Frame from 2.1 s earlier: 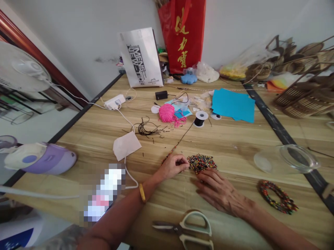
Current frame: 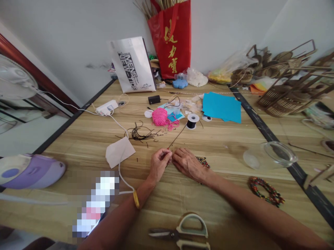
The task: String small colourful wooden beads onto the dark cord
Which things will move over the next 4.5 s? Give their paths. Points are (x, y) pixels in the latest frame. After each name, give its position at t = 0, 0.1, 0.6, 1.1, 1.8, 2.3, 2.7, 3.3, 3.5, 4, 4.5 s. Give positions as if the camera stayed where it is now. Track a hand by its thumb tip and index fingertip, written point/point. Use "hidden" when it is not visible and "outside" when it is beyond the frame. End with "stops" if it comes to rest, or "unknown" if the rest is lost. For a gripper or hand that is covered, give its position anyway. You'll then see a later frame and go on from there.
dark cord strung with beads: (169, 147) (169, 147) (162, 154) (161, 156) (162, 155) (162, 155) (162, 153) (162, 154) stops
pile of colourful wooden beads: (202, 163) (202, 163) (202, 163) (195, 169) stops
left hand: (173, 153)/(171, 155) (173, 153)/(171, 155) (180, 163)/(181, 164) (185, 174)/(187, 175) (184, 166)/(185, 169) (185, 161)/(185, 163) (183, 161)/(182, 162) stops
right hand: (173, 160)/(173, 162) (174, 160)/(175, 163) (183, 167)/(182, 168) (197, 168)/(194, 151) (201, 165)/(193, 153) (208, 158)/(197, 153) (203, 163)/(204, 165) (200, 168)/(198, 172) (202, 172)/(201, 176) (201, 174)/(201, 179) (200, 174)/(199, 177)

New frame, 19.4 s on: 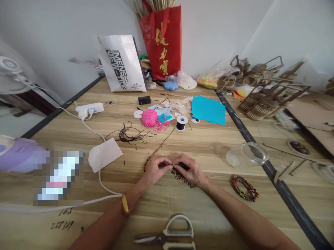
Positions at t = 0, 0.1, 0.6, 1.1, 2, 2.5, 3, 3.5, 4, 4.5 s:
dark cord strung with beads: (150, 157) (151, 156) (150, 157) (150, 157) (150, 157) (149, 158) (150, 157) (157, 151) (150, 157) (150, 158)
left hand: (172, 167)/(172, 167) (173, 168)/(172, 166) (171, 167)/(171, 169) (171, 166)/(171, 168) (171, 166)/(173, 166) (171, 165)/(171, 168) (170, 163)/(169, 165) (169, 159)/(167, 160) (170, 161)/(167, 163) (170, 165)/(170, 167)
right hand: (174, 166)/(174, 167) (175, 166)/(174, 166) (175, 166)/(175, 167) (174, 167)/(173, 167) (176, 167)/(172, 167) (177, 164)/(175, 165) (179, 160)/(177, 161) (177, 163)/(176, 164) (176, 165)/(175, 167) (175, 166)/(174, 166)

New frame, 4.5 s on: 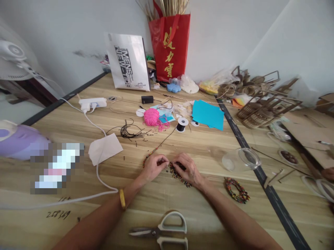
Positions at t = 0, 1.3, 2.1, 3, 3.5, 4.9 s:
left hand: (169, 163)/(169, 166) (169, 165)/(170, 168) (169, 166)/(170, 168) (168, 167)/(169, 168) stops
right hand: (174, 164)/(172, 165) (173, 165)/(172, 166) (173, 166)/(171, 167) (172, 166)/(171, 166) (172, 168)/(170, 167) (190, 148)/(190, 158)

